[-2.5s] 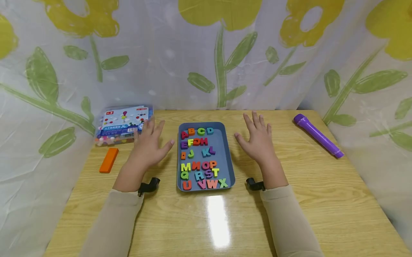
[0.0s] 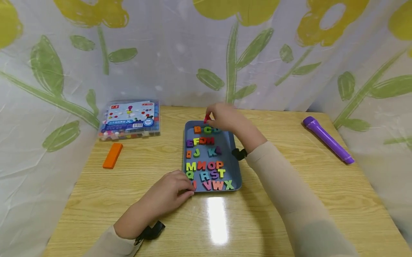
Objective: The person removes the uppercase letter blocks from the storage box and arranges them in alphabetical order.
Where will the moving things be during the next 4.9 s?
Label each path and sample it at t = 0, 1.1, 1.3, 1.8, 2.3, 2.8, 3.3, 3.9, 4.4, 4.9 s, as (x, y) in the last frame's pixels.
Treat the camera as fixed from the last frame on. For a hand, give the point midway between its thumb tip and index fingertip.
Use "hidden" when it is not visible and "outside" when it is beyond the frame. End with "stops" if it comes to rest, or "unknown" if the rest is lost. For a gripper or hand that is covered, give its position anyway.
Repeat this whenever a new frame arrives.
red letter A block: (207, 119) (240, 134) stops
orange letter B block: (198, 130) (198, 130) (198, 130) (198, 130) (198, 130) (197, 129) (196, 129) (204, 119) (247, 111) (251, 131)
right hand: (203, 121) (235, 136) (235, 136) (237, 128) (199, 127) (193, 133) (193, 132) (203, 125) (241, 117) (246, 136)

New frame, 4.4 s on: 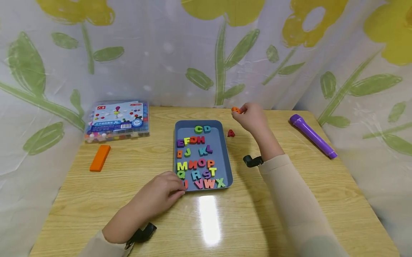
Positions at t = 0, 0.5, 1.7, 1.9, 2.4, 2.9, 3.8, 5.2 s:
orange letter B block: (236, 110) (240, 130) stops
green letter C block: (198, 129) (198, 129) (198, 129) (198, 129) (198, 129) (198, 130) (209, 122) (249, 132)
right hand: (231, 116) (236, 134) (237, 130) (230, 121) (198, 127) (193, 130) (204, 123) (243, 134)

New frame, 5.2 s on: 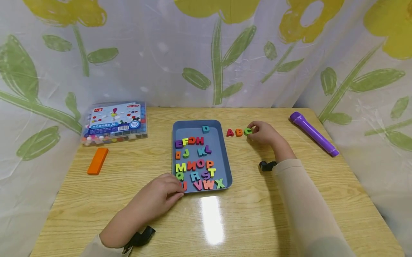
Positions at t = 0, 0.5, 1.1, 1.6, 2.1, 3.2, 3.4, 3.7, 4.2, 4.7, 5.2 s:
teal letter D block: (205, 129) (205, 129) (205, 129) (206, 129) (207, 130) (245, 117) (256, 122) (257, 130) stops
right hand: (243, 133) (244, 131) (209, 124) (203, 131) (201, 131) (238, 119) (249, 124) (251, 132) (250, 133) (255, 128) (211, 120)

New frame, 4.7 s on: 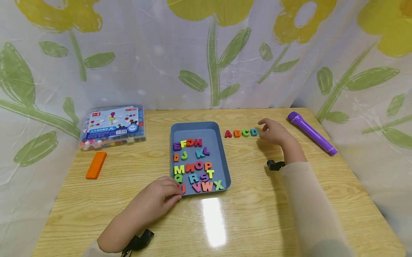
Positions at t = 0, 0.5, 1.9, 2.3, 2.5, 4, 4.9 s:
purple letter E block: (177, 146) (177, 146) (177, 141) (200, 120) (214, 117) (230, 143) (230, 143)
right hand: (253, 129) (208, 121) (174, 142) (196, 125) (209, 122) (226, 134) (179, 143)

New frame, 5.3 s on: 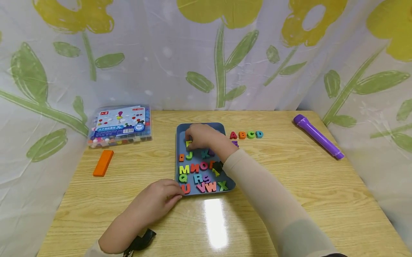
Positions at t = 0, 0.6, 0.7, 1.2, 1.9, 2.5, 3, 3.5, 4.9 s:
yellow letter F block: (189, 143) (195, 130) (206, 124) (239, 133) (243, 143) stops
orange letter G block: (195, 144) (195, 144) (195, 144) (195, 144) (195, 144) (195, 144) (195, 144) (195, 144) (234, 127)
right hand: (182, 145) (189, 132) (200, 126) (232, 135) (237, 144) (237, 144) (220, 134) (189, 138) (227, 129)

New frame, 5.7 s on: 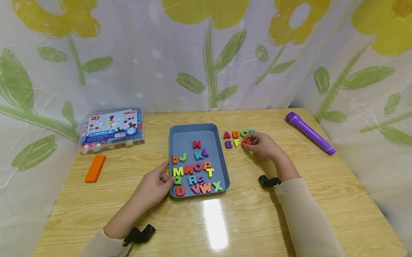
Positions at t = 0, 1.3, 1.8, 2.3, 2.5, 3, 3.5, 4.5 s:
red letter H block: (196, 145) (196, 145) (196, 145) (197, 148) (198, 147) (235, 124) (258, 141) (256, 142)
right hand: (239, 143) (219, 135) (193, 146) (194, 149) (194, 146) (230, 128) (251, 142) (252, 142)

